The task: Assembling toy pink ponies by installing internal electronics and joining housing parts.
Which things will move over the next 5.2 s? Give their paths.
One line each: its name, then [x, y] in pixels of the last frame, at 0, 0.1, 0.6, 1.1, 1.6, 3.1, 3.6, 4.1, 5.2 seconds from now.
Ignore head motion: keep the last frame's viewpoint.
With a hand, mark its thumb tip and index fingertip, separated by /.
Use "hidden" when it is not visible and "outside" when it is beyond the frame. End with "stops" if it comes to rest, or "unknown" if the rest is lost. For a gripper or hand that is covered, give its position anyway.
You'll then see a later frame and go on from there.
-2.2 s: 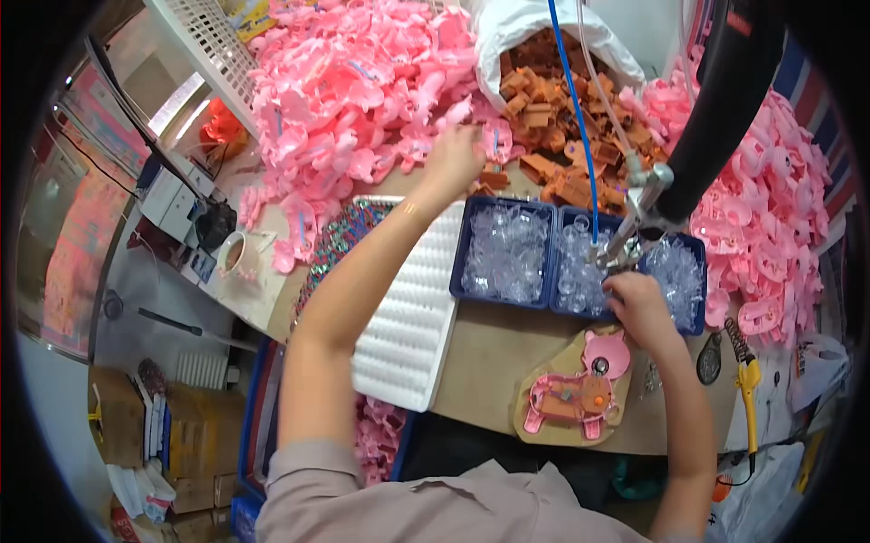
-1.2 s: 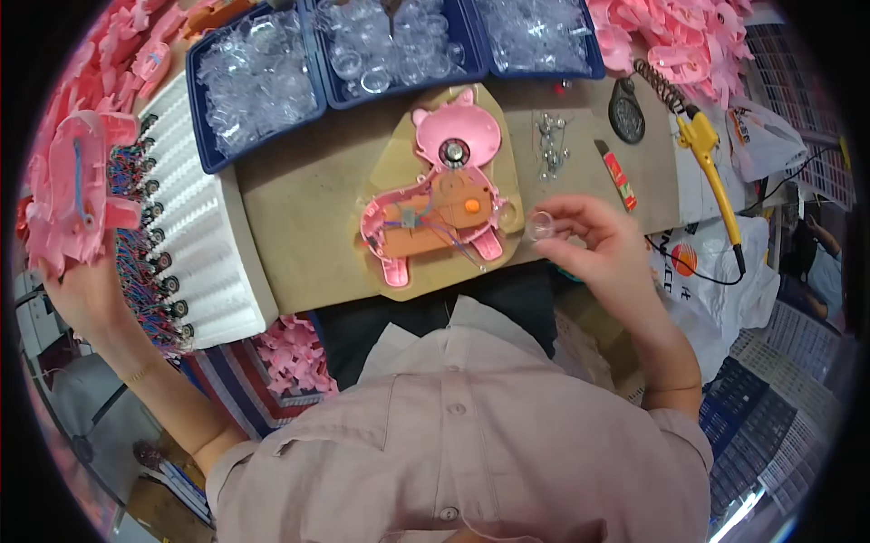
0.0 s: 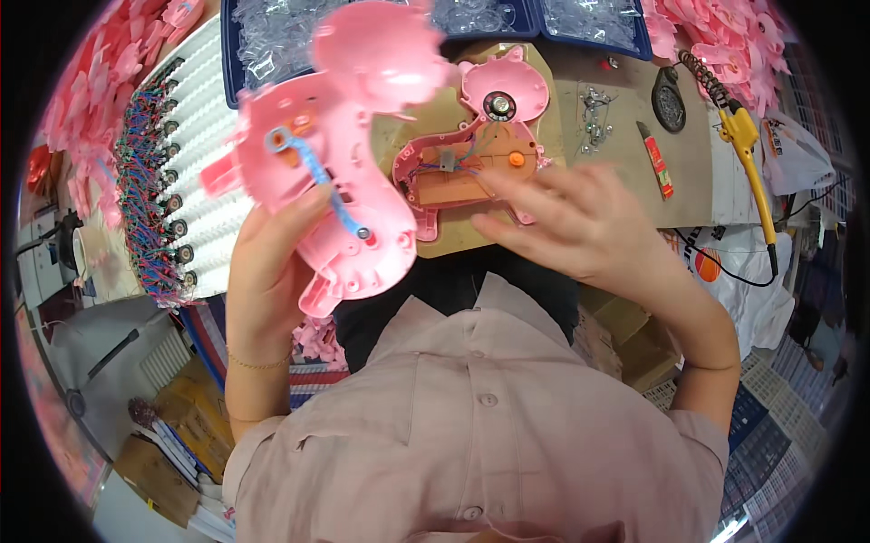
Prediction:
pink pony shell half with blue lever: [329, 170] [351, 163] [411, 144] [424, 149] [423, 147] [502, 110] [506, 128] [493, 167] [427, 142]
left hand: [299, 199]/[324, 157] [322, 176]/[346, 145] [421, 190]/[408, 147] [446, 201]/[430, 168] [449, 198]/[429, 161] [453, 235]/[472, 183] [451, 233]/[499, 182] [443, 243]/[492, 190] [464, 222]/[489, 173]
right hand: [530, 216]/[502, 203] [525, 228]/[499, 221] [518, 213]/[506, 203] [472, 186]/[475, 168] [471, 191]/[482, 180] [485, 135]/[462, 117] [453, 114]/[492, 130] [479, 146]/[502, 153] [572, 169]/[567, 160]

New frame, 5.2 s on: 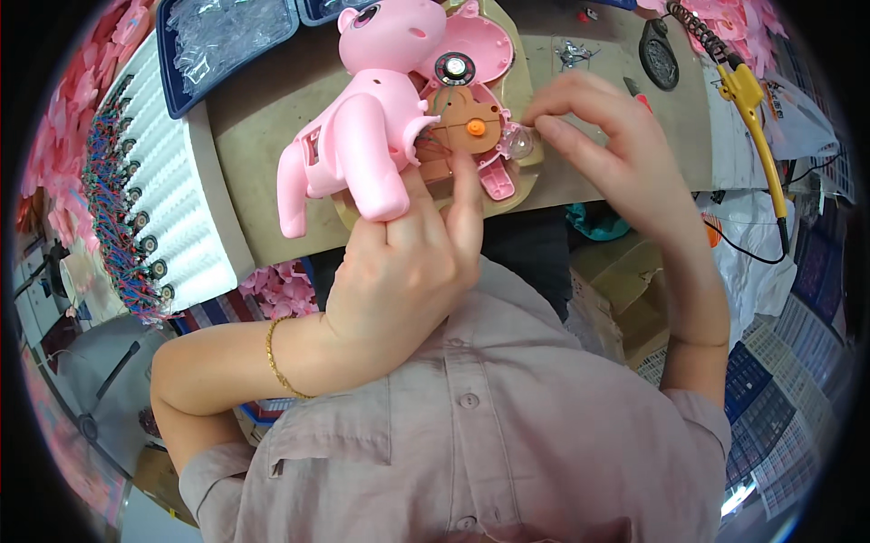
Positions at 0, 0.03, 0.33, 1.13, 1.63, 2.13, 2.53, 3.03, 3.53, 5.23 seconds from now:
pink pony shell half with blue lever: [370, 119] [368, 119] [374, 125] [364, 178] [438, 89] [409, 138] [398, 144] [415, 106] [461, 112] [410, 138]
left hand: [424, 206]/[447, 146] [425, 209]/[452, 148] [421, 215]/[464, 159] [424, 222]/[447, 163] [428, 209]/[436, 173] [426, 255]/[439, 219] [351, 214]/[342, 175] [422, 171]/[394, 54] [417, 183]/[454, 88] [359, 212]/[353, 171]
right hand: [547, 133]/[540, 122] [544, 131]/[537, 122] [524, 130]/[521, 123] [373, 161]/[366, 85] [424, 134]/[406, 73] [470, 165]/[378, 100] [468, 156]/[372, 107] [463, 163]/[414, 108] [489, 208]/[471, 235] [472, 173]/[386, 104]

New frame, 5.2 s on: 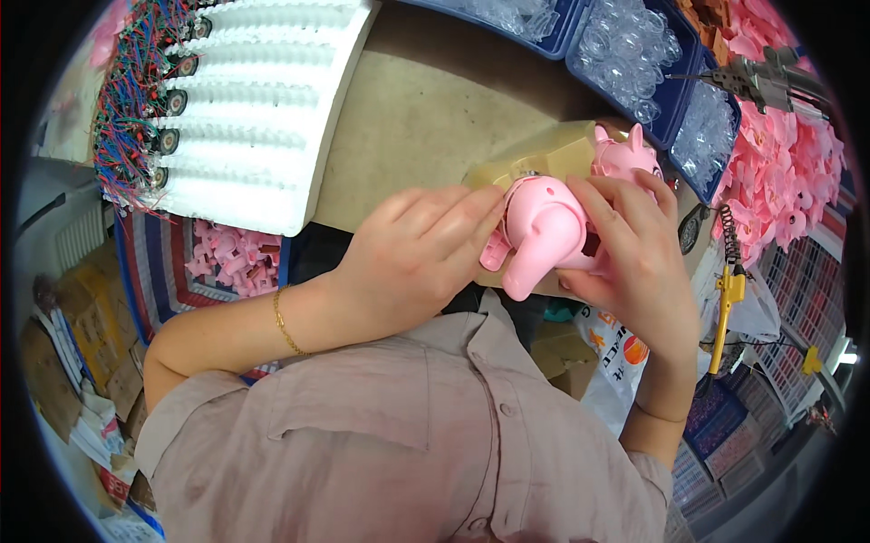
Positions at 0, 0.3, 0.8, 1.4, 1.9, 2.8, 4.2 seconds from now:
pink pony shell half with blue lever: [564, 220] [556, 216] [553, 217] [571, 213] [567, 214] [593, 207] [596, 205]
black pneumatic screwdriver: [768, 84] [768, 84] [768, 84] [768, 84] [768, 84] [768, 84] [848, 290]
left hand: [463, 236]/[498, 207] [465, 235]/[497, 208] [475, 232]/[501, 204] [545, 268]/[620, 220] [544, 259]/[611, 211] [559, 256]/[601, 219] [602, 237]/[634, 182]
right hand: [576, 267]/[573, 187] [571, 268]/[572, 188] [568, 268]/[570, 189] [592, 294]/[566, 304] [566, 299]/[548, 317] [623, 123]/[619, 131] unknown

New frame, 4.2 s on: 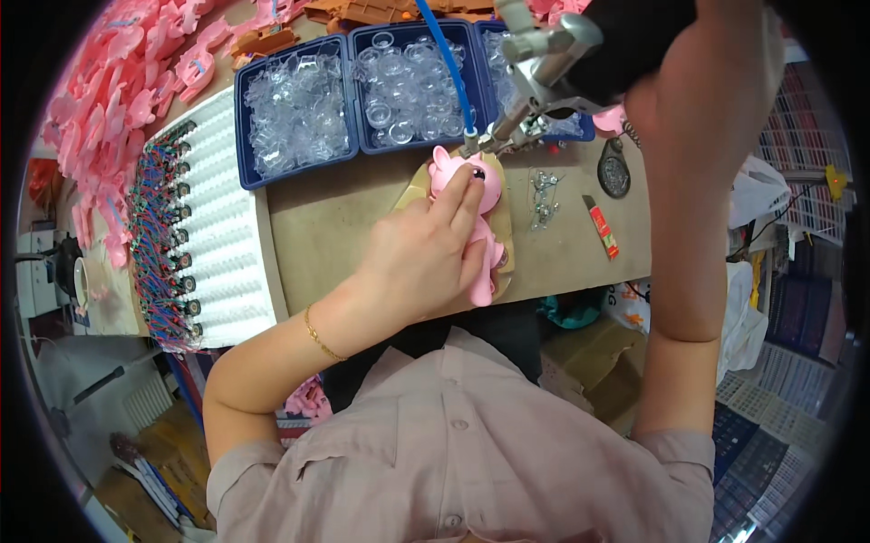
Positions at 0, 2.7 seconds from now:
pink pony shell half with blue lever: [473, 217] [449, 226]
black pneumatic screwdriver: [591, 57] [671, 47]
left hand: [473, 240]/[469, 184] [313, 101]/[303, 100]

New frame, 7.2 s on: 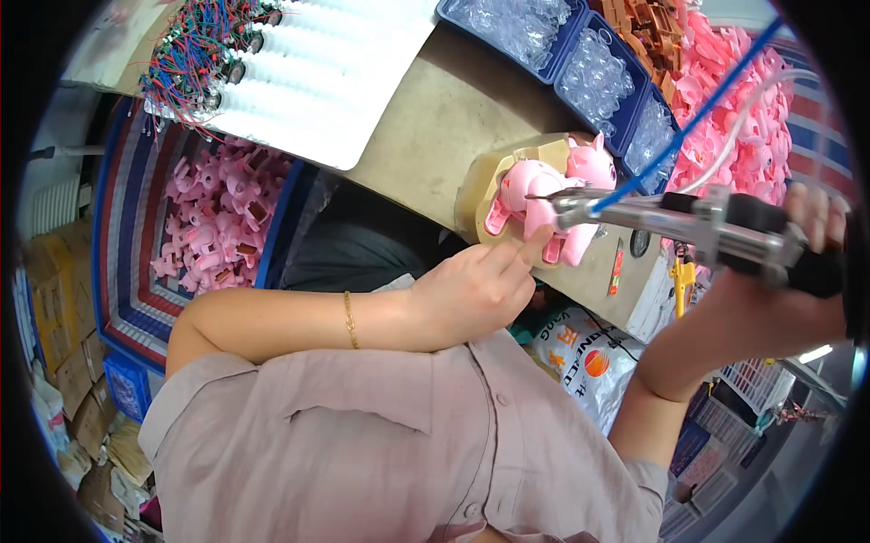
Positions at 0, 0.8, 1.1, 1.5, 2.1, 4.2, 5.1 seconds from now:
pink pony shell half with blue lever: [546, 190] [573, 192] [573, 192] [569, 190] [575, 192] [544, 207] [520, 226]
pink pony shell half with brown gearbox: [537, 210] [583, 208] hidden hidden hidden [539, 166] [521, 186]
black pneumatic screwdriver: [734, 233] [693, 56] stops
small clear plastic insert: hidden [555, 179] [602, 218] [559, 203] hidden hidden hidden
left hand: [502, 281]/[502, 277] [548, 170]/[548, 169] [590, 222]/[583, 204] [528, 208]/[555, 166] [526, 227]/[558, 194] [511, 304]/[519, 205] [496, 296]/[516, 249]

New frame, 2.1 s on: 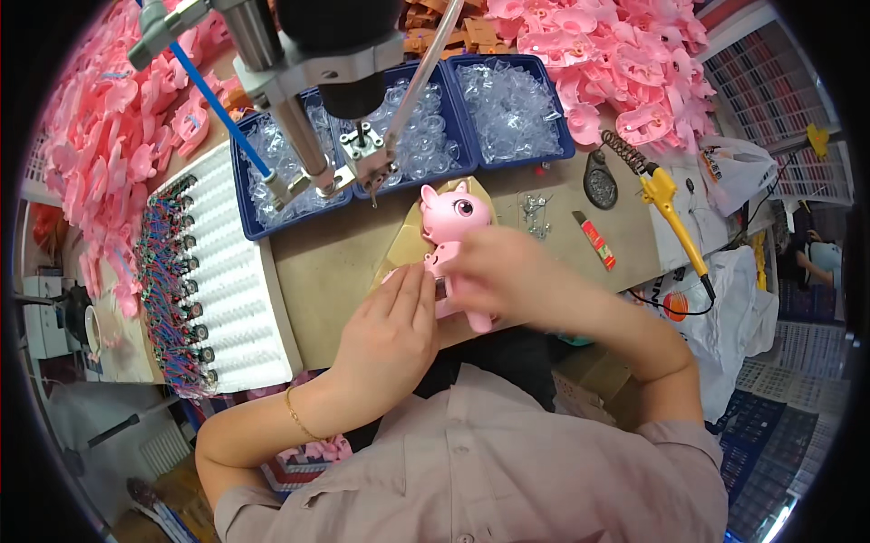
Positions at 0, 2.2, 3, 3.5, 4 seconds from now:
pink pony shell half with blue lever: [446, 258] [415, 309] [403, 343] [322, 394] hidden
pink pony shell half with brown gearbox: hidden [386, 282] [385, 310] [360, 389] hidden
left hand: [428, 325]/[428, 279] [452, 395]/[417, 306] [406, 414]/[427, 351] [302, 412]/[337, 388] [295, 405]/[282, 404]
right hand: [461, 287]/[459, 273] [419, 382]/[416, 282] [485, 273]/[416, 220] [442, 380]/[390, 315] [524, 52]/[523, 53]

